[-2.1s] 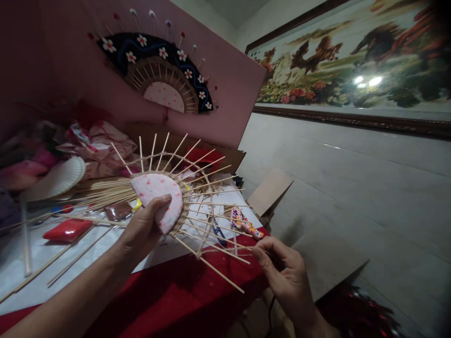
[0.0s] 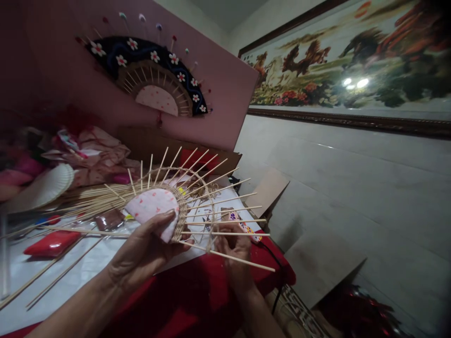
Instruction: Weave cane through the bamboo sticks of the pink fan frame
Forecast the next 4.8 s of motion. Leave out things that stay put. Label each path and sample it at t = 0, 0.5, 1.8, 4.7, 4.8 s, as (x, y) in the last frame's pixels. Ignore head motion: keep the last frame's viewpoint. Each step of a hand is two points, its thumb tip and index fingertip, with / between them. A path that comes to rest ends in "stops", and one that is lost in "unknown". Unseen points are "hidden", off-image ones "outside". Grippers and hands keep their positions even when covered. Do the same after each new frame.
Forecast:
pink fan frame with bamboo sticks: (171, 204) (175, 207) (181, 216) (178, 220) (168, 209)
left hand: (176, 217)/(179, 209) (181, 221)/(181, 213) (184, 225)/(184, 216) (194, 211)/(199, 214) (182, 207)/(195, 213)
right hand: (215, 232)/(213, 231) (215, 238)/(216, 243) (214, 247)/(214, 251) (179, 250)/(193, 204) (178, 283)/(184, 219)

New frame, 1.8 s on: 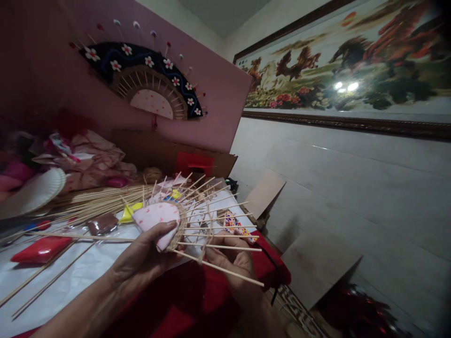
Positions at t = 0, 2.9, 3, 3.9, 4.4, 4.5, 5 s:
pink fan frame with bamboo sticks: (175, 219) (170, 223) (161, 211) (204, 178) (213, 178) (214, 181) (209, 188)
thin cane strand: (206, 244) hidden hidden (182, 261) (176, 255) (176, 256) (172, 267)
left hand: (178, 227)/(178, 219) (187, 213)/(192, 216) (176, 210)/(187, 215) (151, 228)/(150, 213) (153, 209)/(153, 202) (159, 213)/(161, 205) (155, 220)/(156, 219)
right hand: (207, 249)/(207, 253) (170, 253)/(184, 206) (168, 285)/(175, 221) (212, 182)/(211, 179) (214, 184)/(214, 181) (211, 188)/(213, 185) (206, 194)/(209, 195)

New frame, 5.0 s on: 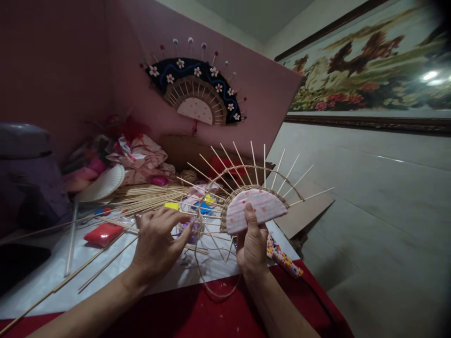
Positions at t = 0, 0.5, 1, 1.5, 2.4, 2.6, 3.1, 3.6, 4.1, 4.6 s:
pink fan frame with bamboo sticks: (249, 198) (244, 200) (241, 201) (241, 201) (244, 198) (244, 198) (245, 197) (247, 198) (245, 200) (237, 199)
right hand: (246, 205)/(248, 206) (242, 207)/(245, 205) (242, 207)/(243, 204) (242, 206)/(243, 201) (246, 208)/(244, 207) (246, 207)/(244, 206) (249, 208)/(246, 203) (246, 209)/(246, 203) (232, 213)/(237, 206) (225, 217)/(230, 209)

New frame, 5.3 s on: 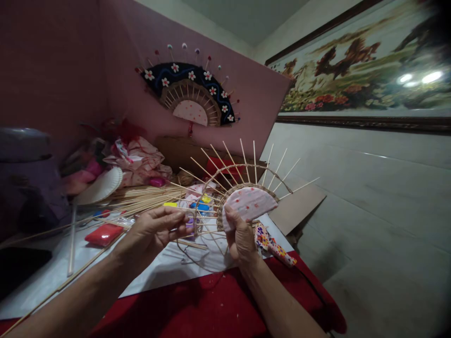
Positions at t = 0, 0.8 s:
left hand: (184, 215)/(183, 217) (197, 227)/(203, 221)

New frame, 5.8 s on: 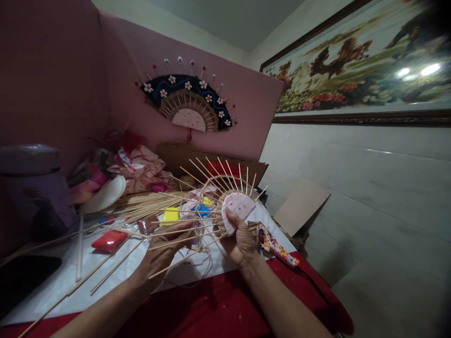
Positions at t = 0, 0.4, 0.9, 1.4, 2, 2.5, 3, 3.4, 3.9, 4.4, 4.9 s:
pink fan frame with bamboo sticks: (224, 205) (225, 206) (224, 204) (225, 199) (235, 196) (216, 221) (173, 250) (160, 281) (165, 299) (162, 306) (165, 305)
thin cane strand: (203, 267) (203, 266) (204, 267) (189, 248) (181, 276) (203, 247) (221, 223) (214, 225) (221, 229) (216, 244) (228, 235)
left hand: (196, 230)/(200, 224) (196, 232)/(196, 230) (190, 229)/(194, 229) (189, 237)/(195, 241) (174, 202)/(185, 202) (194, 192)/(196, 189) (174, 209)/(170, 207) (169, 232)/(188, 203) (182, 243)/(201, 217) (182, 241)/(198, 220) (184, 242)/(199, 222)

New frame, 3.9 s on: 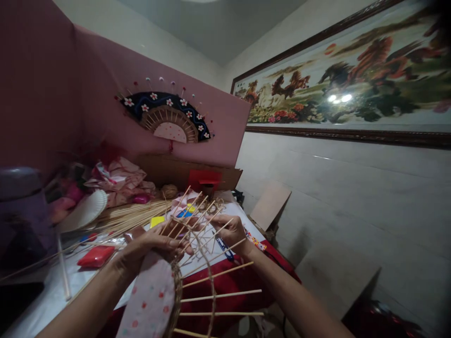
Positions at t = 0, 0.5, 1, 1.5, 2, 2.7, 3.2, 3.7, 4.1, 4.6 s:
pink fan frame with bamboo sticks: (171, 286) (166, 295) (168, 295) stops
thin cane strand: (208, 230) (204, 242) (214, 234) (215, 232) (204, 255) (203, 252) (204, 250) (210, 244) (215, 249) (207, 260)
right hand: (211, 224)/(208, 220) (211, 240)/(206, 241) (223, 224)/(223, 227) (228, 218)/(224, 220) (227, 267)/(215, 269) (231, 263)/(206, 264) (229, 252)/(206, 262) (225, 229)/(216, 246) (224, 240)/(222, 248) (212, 274)/(208, 269)

